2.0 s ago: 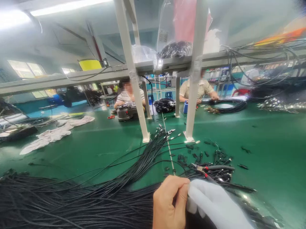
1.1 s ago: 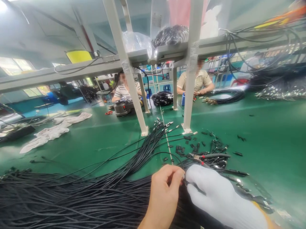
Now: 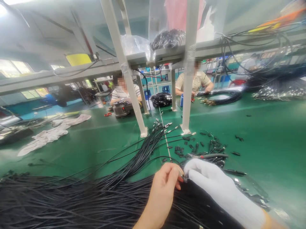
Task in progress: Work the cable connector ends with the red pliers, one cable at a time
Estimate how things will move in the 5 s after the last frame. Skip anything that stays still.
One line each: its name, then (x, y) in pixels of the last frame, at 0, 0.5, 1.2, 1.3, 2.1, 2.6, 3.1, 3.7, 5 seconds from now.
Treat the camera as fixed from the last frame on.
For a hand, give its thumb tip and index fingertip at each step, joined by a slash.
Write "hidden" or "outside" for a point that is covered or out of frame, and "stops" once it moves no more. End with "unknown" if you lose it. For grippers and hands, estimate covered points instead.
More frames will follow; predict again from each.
black cable with metal connector: (185, 177) (188, 174) (181, 166) (180, 166) (180, 165) (186, 171) (188, 170) (185, 169) (183, 168)
left hand: (179, 166)/(184, 178) (185, 176)/(187, 183) (182, 170)/(183, 178) (180, 170)/(182, 178) (182, 171)/(180, 169) (184, 176)/(191, 176) (184, 179)/(191, 173) (185, 169)/(188, 183) (182, 166)/(184, 180)
right hand: (189, 171)/(190, 179) (192, 168)/(194, 176) (194, 167)/(191, 165) (194, 170)/(190, 167) (195, 163)/(191, 160) (186, 169)/(189, 183) (189, 167)/(194, 182) (192, 168)/(194, 179) (194, 164)/(188, 164)

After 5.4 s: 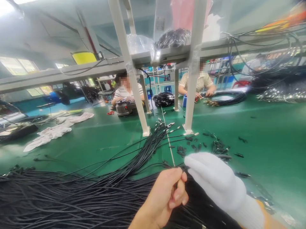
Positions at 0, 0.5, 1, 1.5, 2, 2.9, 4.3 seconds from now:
black cable with metal connector: (184, 169) (186, 169) (184, 173) (176, 167) (175, 166) (168, 163) (165, 163)
left hand: (183, 167)/(186, 180) (184, 169)/(186, 177) (179, 176)/(184, 182) (176, 169)/(181, 174) (173, 164)/(178, 170) (165, 160)/(169, 166) (164, 158)/(168, 165)
right hand: (197, 167)/(187, 162) (192, 169)/(194, 180) (197, 172)/(187, 170) (186, 175)/(184, 167) (186, 179)/(183, 184) (188, 173)/(186, 187) (216, 141)/(212, 135)

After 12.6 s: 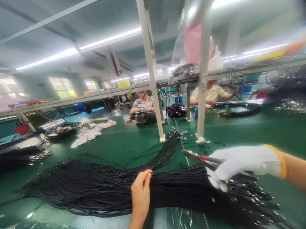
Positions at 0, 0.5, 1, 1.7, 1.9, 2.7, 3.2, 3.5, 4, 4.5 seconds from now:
red-handled pliers: (204, 160) (220, 156) (197, 140) (208, 146) (202, 154) (201, 157) stops
black cable with metal connector: (153, 172) (154, 171) (192, 149) (188, 151) stops
left hand: (151, 172)/(153, 171) (151, 173)/(152, 172) (197, 149)/(195, 152) (190, 147)/(188, 150) stops
right hand: (221, 180)/(223, 189) (231, 172)/(237, 185) (194, 149)/(197, 157) (208, 153)/(205, 149) (211, 157)/(206, 149) (208, 160)/(205, 152) (214, 162)/(206, 153) (212, 163)/(204, 148) (206, 159)/(204, 147) (206, 162)/(205, 151)

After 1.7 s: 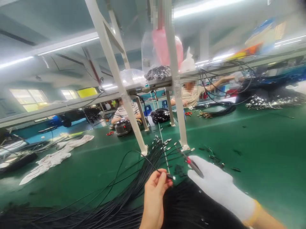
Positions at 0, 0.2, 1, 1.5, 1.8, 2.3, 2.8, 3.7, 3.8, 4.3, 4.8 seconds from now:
red-handled pliers: (190, 162) (185, 173) (184, 178) (185, 178) (185, 178) (183, 178) (184, 179) (184, 180) (184, 181) (184, 180) (186, 181)
right hand: (191, 171)/(188, 166) (194, 176)/(189, 165) (191, 181)/(188, 169) (199, 180)/(189, 170) (197, 182)/(186, 165) (190, 179)/(185, 163) (191, 182)/(187, 169) (192, 182)/(189, 177) (192, 182)/(190, 179) (192, 184)/(186, 172) (193, 179)/(187, 166)

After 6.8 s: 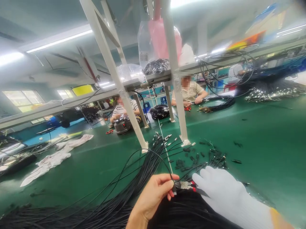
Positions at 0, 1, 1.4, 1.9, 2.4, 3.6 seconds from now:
red-handled pliers: (193, 186) (190, 179) (190, 180) (188, 179) (188, 180) (192, 177)
black cable with metal connector: (174, 184) (172, 174) (171, 174) (172, 173) (171, 174) (173, 172)
left hand: (179, 182)/(180, 179) (172, 168)/(173, 170) (172, 169)/(172, 171) (171, 169)/(171, 171) (171, 167)/(170, 170) (174, 173)/(175, 169)
right hand: (200, 186)/(201, 184) (200, 180)/(193, 169) (197, 183)/(194, 176) (195, 182)/(192, 178) (194, 181)/(192, 175) (199, 177)/(194, 170)

